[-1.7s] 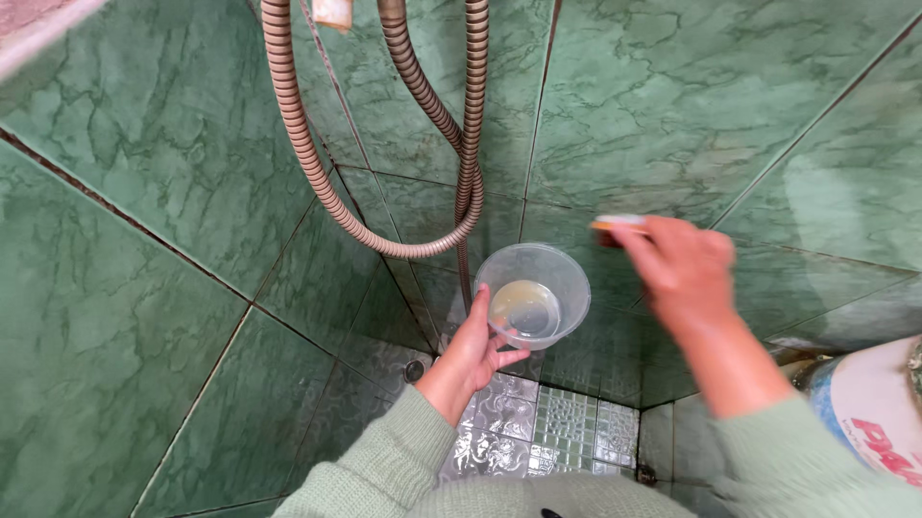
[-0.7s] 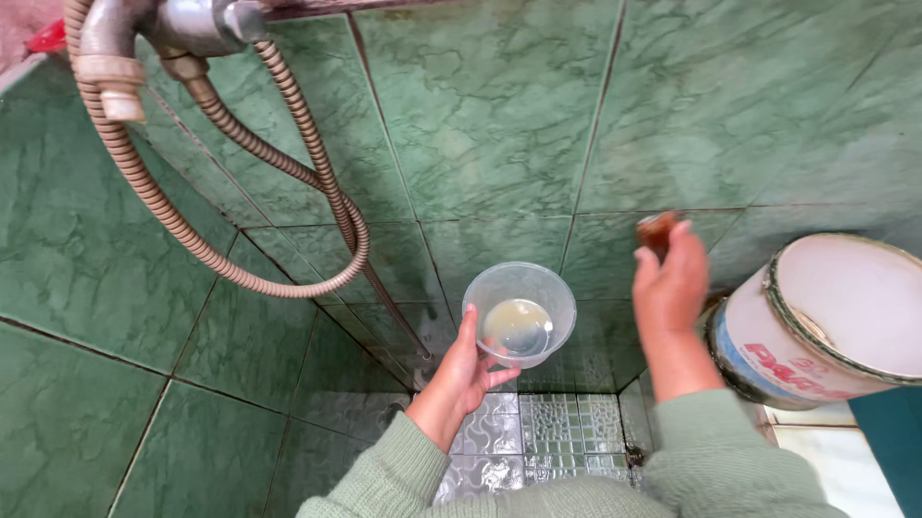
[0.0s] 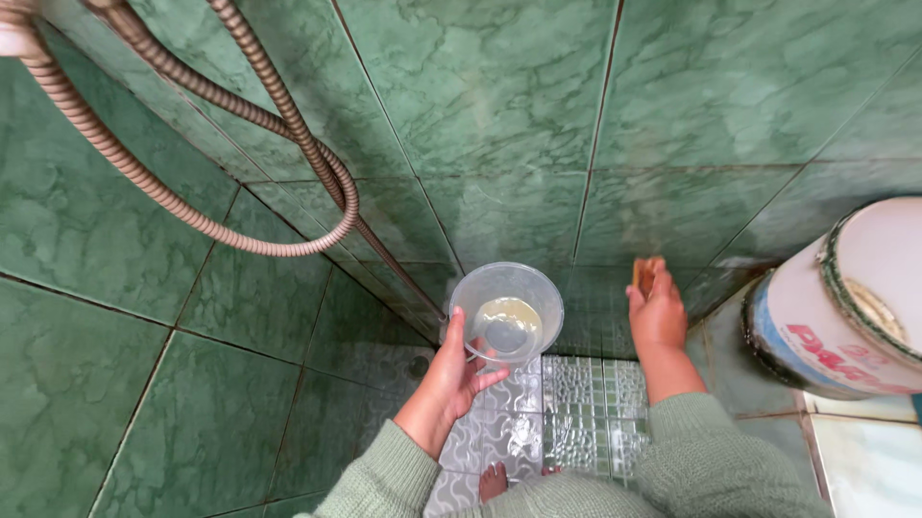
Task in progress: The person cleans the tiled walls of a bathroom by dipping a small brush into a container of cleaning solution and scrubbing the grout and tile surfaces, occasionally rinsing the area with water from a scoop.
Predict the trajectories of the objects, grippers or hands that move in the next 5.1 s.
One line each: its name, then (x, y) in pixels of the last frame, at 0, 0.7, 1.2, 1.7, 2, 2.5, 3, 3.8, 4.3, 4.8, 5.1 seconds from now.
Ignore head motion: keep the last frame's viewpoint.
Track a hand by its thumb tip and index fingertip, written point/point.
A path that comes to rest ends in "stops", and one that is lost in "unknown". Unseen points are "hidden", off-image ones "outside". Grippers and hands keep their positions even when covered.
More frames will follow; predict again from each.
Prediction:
clear round plastic container: (506, 315) (500, 325) (506, 329) (506, 321) (506, 324) (509, 316) (514, 321) (514, 327) (505, 336) (494, 332) (495, 330)
small wooden scrub brush: (644, 276) (689, 285) (686, 282) (668, 284) (642, 287) (509, 320) (572, 297) (703, 292) (688, 301) (662, 295) (664, 292)
left hand: (456, 311)/(468, 321) (455, 326)/(469, 335) (465, 329)/(470, 334) (473, 328)/(474, 323) (472, 329)/(470, 324) (477, 324)/(477, 319) (479, 324)/(475, 316) (479, 330)/(477, 327) (472, 336)/(471, 332) (462, 335)/(462, 334) (460, 338)/(460, 337)
right hand: (628, 290)/(657, 263) (678, 279)/(680, 277) (683, 275)/(674, 275) (680, 278)/(667, 279) (660, 284)/(647, 286) (519, 329)/(511, 315) (578, 298)/(579, 286) (704, 287)/(707, 288) (688, 291)/(686, 292) (667, 292)/(660, 289) (668, 284)/(661, 285)

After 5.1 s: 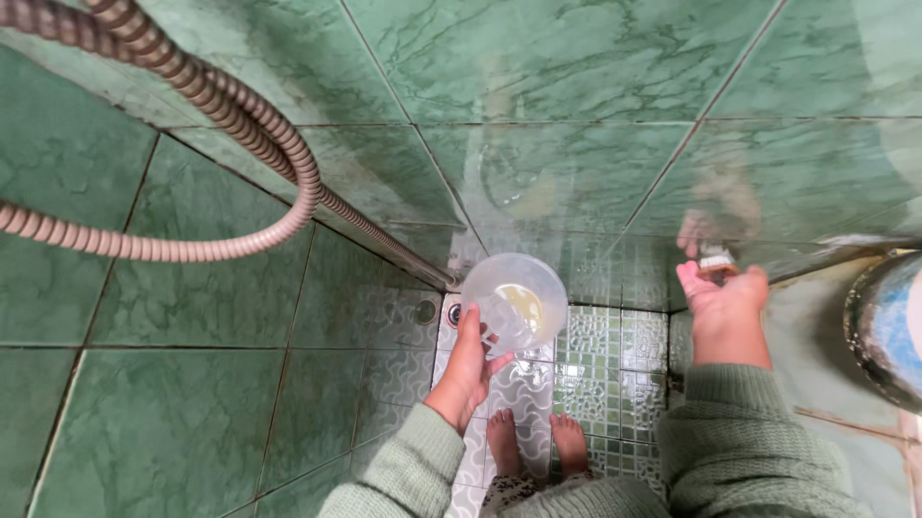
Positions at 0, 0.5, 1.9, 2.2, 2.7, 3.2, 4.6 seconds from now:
clear round plastic container: (514, 302) (517, 294) outside outside outside outside outside
small wooden scrub brush: (717, 265) (712, 151) outside outside outside outside outside
left hand: (473, 310)/(474, 307) (467, 296)/(472, 294) outside outside outside outside outside
right hand: (723, 256)/(715, 256) (697, 190)/(739, 127) outside outside outside outside outside

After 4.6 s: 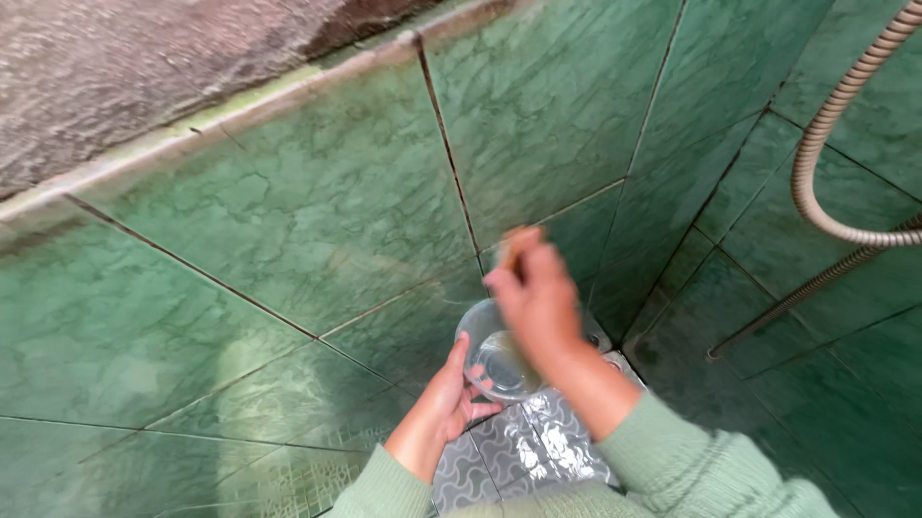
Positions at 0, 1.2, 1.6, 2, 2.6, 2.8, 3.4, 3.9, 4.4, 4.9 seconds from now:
clear round plastic container: (504, 351) outside outside outside outside outside outside outside outside outside
small wooden scrub brush: (516, 249) outside outside outside outside outside outside outside outside outside
left hand: (462, 337)/(475, 349) outside outside outside outside outside outside outside outside outside
right hand: (501, 274)/(523, 245) outside outside outside outside outside outside outside outside outside

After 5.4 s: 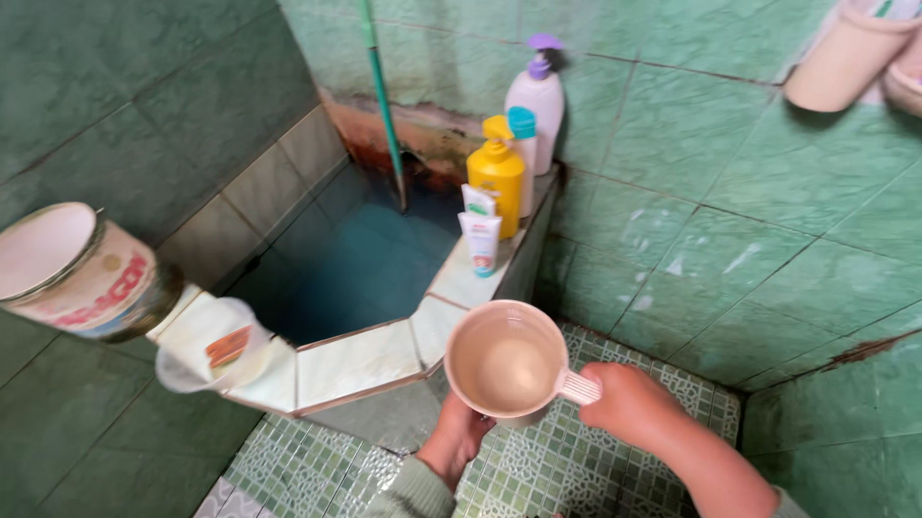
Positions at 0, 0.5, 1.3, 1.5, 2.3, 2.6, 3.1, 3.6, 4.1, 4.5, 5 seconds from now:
pink plastic water scoop: (506, 361) (754, 220) (873, 160) (888, 173) (853, 259) (812, 227) (765, 247) (863, 167) outside (890, 272) outside
left hand: (472, 366)/(491, 366) (600, 258)/(617, 261) (637, 221)/(675, 218) (624, 224)/(657, 222) (546, 244)/(567, 249) (543, 235)/(566, 252) (548, 249)/(584, 258) (611, 249)/(644, 265) (714, 225)/(748, 248) (647, 279)/(674, 298) (839, 240)/(859, 264)
right hand: (590, 412)/(589, 392) (713, 330)/(715, 330) (844, 300)/(836, 311) (862, 307)/(844, 319) (829, 378)/(791, 376) (780, 352)/(753, 348) (735, 355)/(722, 358) (772, 311)/(756, 311) (880, 291)/(859, 291) (774, 362)/(751, 365) outside

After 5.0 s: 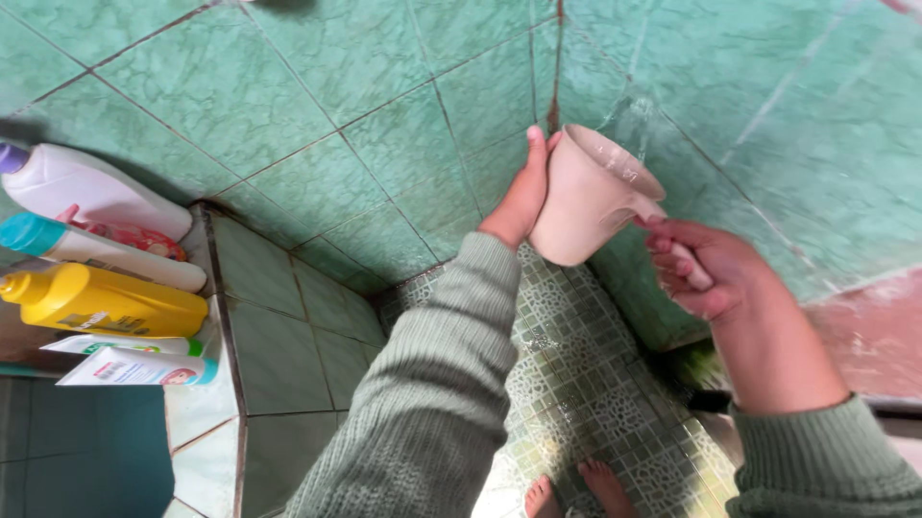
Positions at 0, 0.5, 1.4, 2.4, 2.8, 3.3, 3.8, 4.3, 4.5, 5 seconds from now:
pink plastic water scoop: (592, 194) (569, 296) outside outside (117, 388) outside outside outside outside outside
left hand: (532, 136)/(572, 137) (502, 221)/(537, 224) (207, 440)/(260, 391) outside outside outside outside outside outside outside
right hand: (656, 225)/(656, 239) (619, 295)/(619, 298) (375, 508)/(376, 497) (67, 473)/(73, 459) (208, 377)/(214, 369) (60, 451)/(66, 441) outside outside outside outside

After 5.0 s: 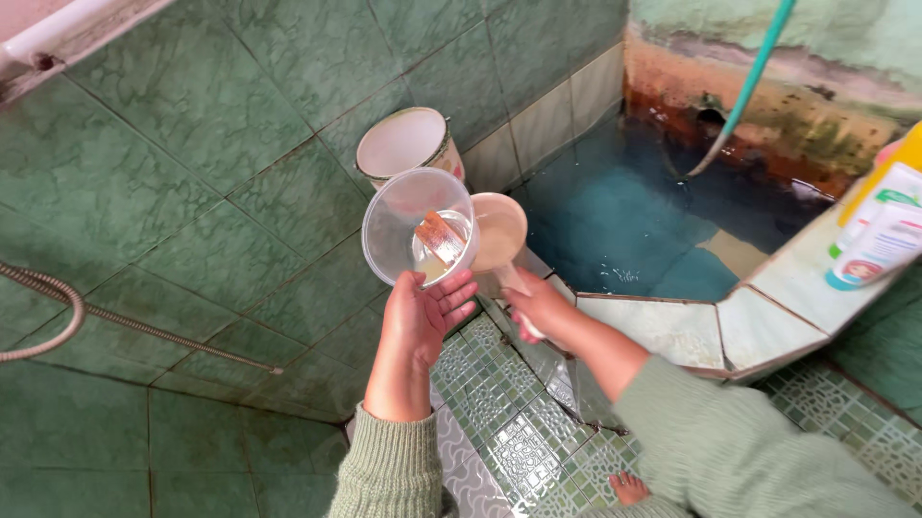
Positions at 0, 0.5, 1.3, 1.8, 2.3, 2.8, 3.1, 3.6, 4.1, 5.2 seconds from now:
clear round plastic container: (419, 229) (497, 227) outside outside outside outside outside outside outside outside
small wooden scrub brush: (439, 237) (510, 244) outside outside hidden outside outside outside outside outside
pink plastic water scoop: (493, 236) (469, 228) (469, 228) (469, 228) (469, 228) (469, 228) (469, 228) (469, 228) (469, 228) hidden
left hand: (422, 277)/(455, 270) (476, 272)/(510, 272) (836, 512)/outside outside outside outside outside outside outside outside
right hand: (505, 296)/(500, 275) (594, 252)/(591, 241) (895, 504)/(921, 480) outside outside outside outside outside outside outside

